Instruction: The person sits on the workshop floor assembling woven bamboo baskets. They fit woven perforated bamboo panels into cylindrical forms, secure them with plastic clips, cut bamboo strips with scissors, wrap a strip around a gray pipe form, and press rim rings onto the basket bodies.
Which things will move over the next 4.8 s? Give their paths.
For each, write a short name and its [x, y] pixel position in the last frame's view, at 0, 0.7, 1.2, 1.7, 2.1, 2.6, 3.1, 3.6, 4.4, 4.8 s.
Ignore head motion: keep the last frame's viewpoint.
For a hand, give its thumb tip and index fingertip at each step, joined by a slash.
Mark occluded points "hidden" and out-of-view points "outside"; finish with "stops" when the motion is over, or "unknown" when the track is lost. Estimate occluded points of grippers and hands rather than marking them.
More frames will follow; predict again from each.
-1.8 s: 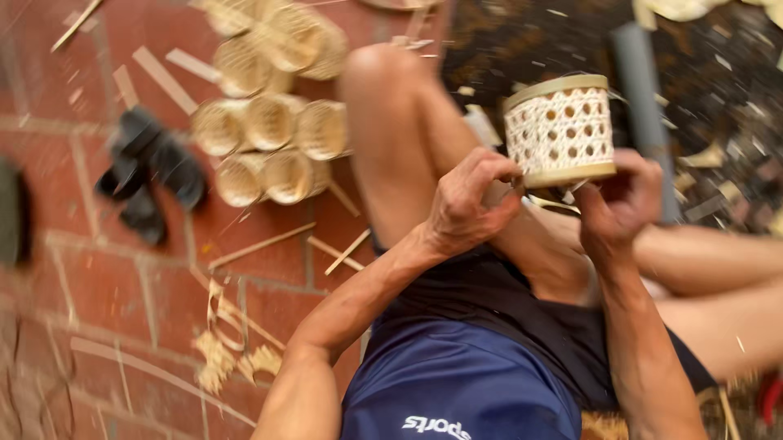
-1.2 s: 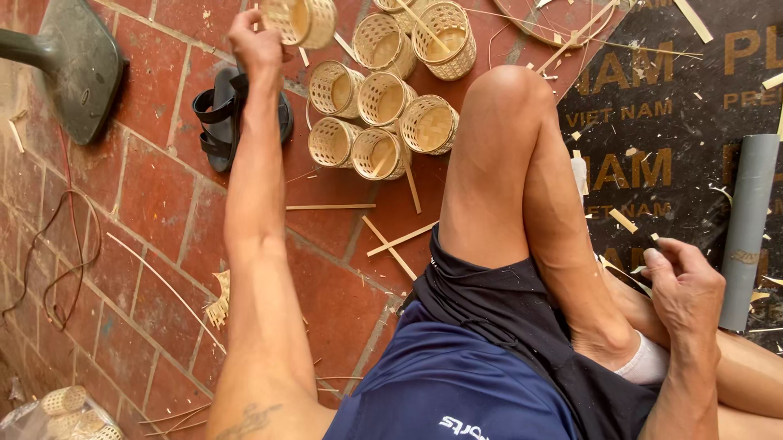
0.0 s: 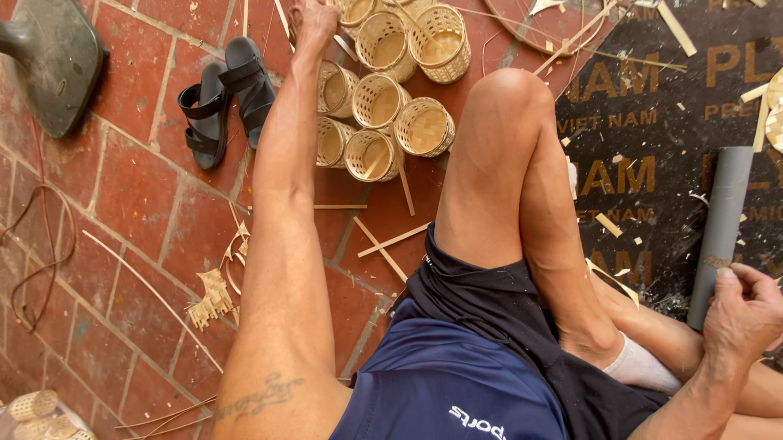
woven bamboo basket: [352, 10] outside outside [356, 20] stops
long gray pipe: [721, 232] [738, 223] [735, 228] [754, 239] [746, 248] [726, 275] [777, 348] outside stops
left hand: [340, 2]/outside outside outside unknown
right hand: [722, 279]/[727, 274] [719, 283]/[744, 281] [700, 278]/[736, 275] [714, 286]/[761, 276] [739, 296]/[782, 279] [734, 316]/[753, 294] outside outside outside outside

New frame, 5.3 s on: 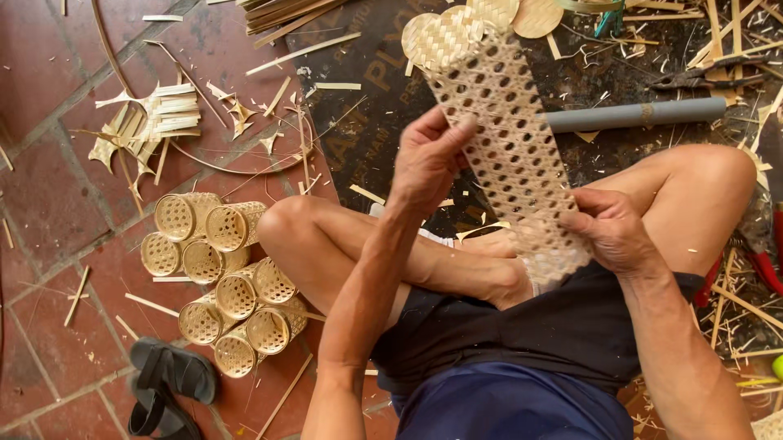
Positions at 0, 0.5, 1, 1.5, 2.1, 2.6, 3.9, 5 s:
perforated woven panel: [508, 159] [564, 197] [669, 279] [691, 304] [636, 262] [637, 261] [759, 346] [752, 354]
black scissors: hidden hidden [662, 368] [682, 364] [619, 421] [620, 411] [717, 437] [725, 435]
left hand: [464, 121]/[471, 102] [548, 154]/[560, 124] [648, 254]/[653, 234] [672, 281]/[699, 271] [638, 260]/[673, 243] [655, 259]/[690, 248] [750, 347]/[782, 337] [764, 369]/[778, 364]
right hand: [567, 216]/[552, 202] [759, 326]/[770, 319] [633, 383]/[673, 376] [658, 394]/[701, 377] [602, 437]/[620, 428] [594, 430]/[614, 429] outside/[688, 399] outside/[697, 409]

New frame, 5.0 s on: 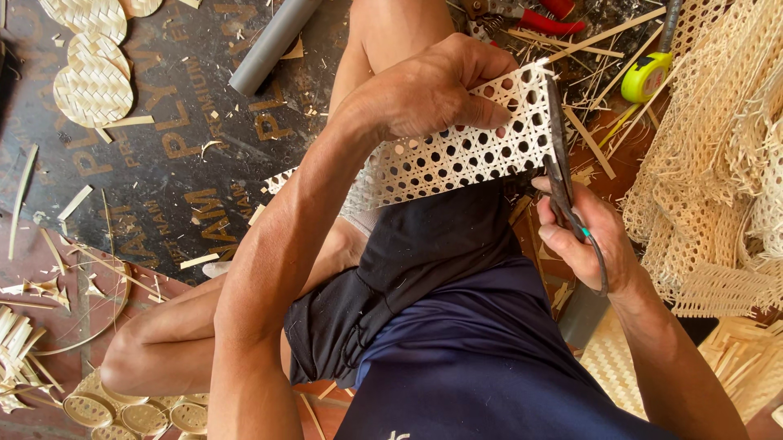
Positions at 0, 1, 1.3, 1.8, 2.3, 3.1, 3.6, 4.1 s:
perforated woven panel: [428, 153] [177, 176] [181, 227] stops
black scissors: [563, 189] [528, 141] hidden hidden hidden hidden [533, 169] [533, 169]
bunch of bamboo rim rings: hidden hidden hidden outside outside [150, 55] [161, 92] [127, 119]
teal plastic clip: hidden hidden hidden hidden outside [214, 65] [230, 60] hidden
left hand: [510, 128]/[520, 111] [236, 121]/[231, 88] [199, 124]/[179, 102] [254, 133]/[250, 116] [211, 117]/[199, 102] [180, 105]/[168, 97] [177, 116]/[192, 118] [145, 110]/[150, 100]
right hand: [544, 231]/[540, 183] [529, 180]/[558, 145] [374, 12]/[374, 0] outside outside [184, 77]/[197, 94] [236, 64]/[251, 52] unknown

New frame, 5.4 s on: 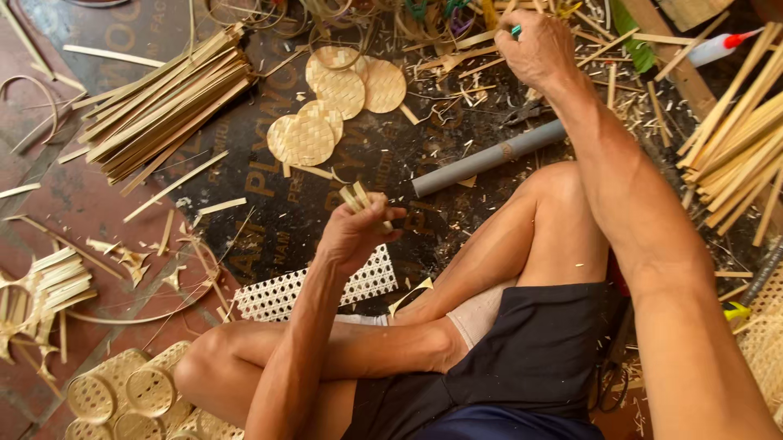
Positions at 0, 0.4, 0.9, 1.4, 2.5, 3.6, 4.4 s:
bunch of bamboo rim rings: [355, 198] [384, 198] [375, 206] [356, 192] [335, 185] [349, 182] [385, 196]
teal plastic clip: [515, 32] [454, 220] [443, 229] hidden hidden hidden hidden
yellow plastic clip: hidden [388, 159] [422, 232] hidden [479, 64] hidden [495, 194]
green plastic clip: hidden hidden hidden hidden hidden [428, 180] [473, 163]
purple plastic clip: hidden hidden hidden hidden hidden [383, 148] [434, 183]
purple plastic clip: hidden hidden hidden hidden hidden [348, 151] [405, 166]
left hand: [377, 200]/[381, 199] [353, 179]/[382, 189] [403, 232]/[403, 244] [363, 203]/[372, 210] [347, 193]/[351, 194] [396, 203]/[390, 186] [419, 217]/[416, 201]
right hand: [503, 28]/[499, 25] [433, 218]/[429, 213] [431, 250]/[440, 249] outside [482, 33]/[472, 31] [393, 217]/[396, 205] [461, 175]/[451, 168]

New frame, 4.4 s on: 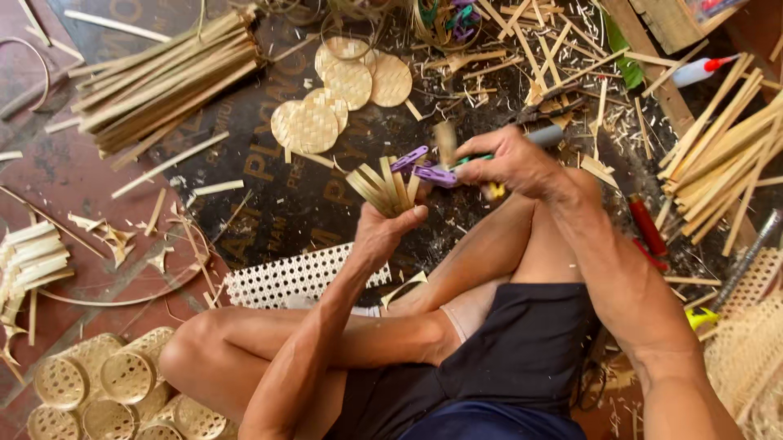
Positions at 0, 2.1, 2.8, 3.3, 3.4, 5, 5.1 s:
bunch of bamboo rim rings: [387, 187] [308, 152] [330, 155] [338, 165] [343, 177] [293, 93] hidden
purple plastic clip: [437, 176] [348, 148] [438, 133] [427, 153] [432, 149] hidden hidden
purple plastic clip: [409, 159] [319, 108] [384, 145] [398, 172] [402, 170] hidden hidden
left hand: [419, 209]/[416, 194] [343, 163]/[348, 162] [362, 186]/[365, 180] [366, 214]/[367, 198] [359, 221]/[362, 209] [294, 101]/[276, 79] unknown
right hand: [464, 170]/[453, 163] [556, 4]/[534, 3] [445, 152]/[416, 129] [410, 181]/[410, 186] [419, 176]/[427, 179] [457, 163]/[456, 146] [418, 202]/[418, 183]

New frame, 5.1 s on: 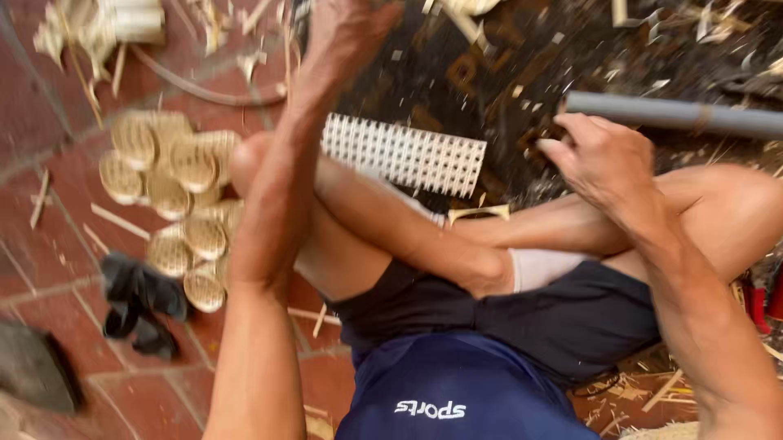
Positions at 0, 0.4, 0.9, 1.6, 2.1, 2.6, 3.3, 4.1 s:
perforated woven panel: [398, 154] [393, 144] [396, 132] [397, 113] [361, 69] [439, 193] [498, 258] [400, 209]
right hand: [551, 144]/[565, 121] [469, 141]/[478, 118] [486, 116]/[483, 97] [467, 113]/[471, 80] [405, 163]/[404, 137] [492, 268]/[480, 260] [513, 265]/[518, 248] [429, 243]/[425, 229]

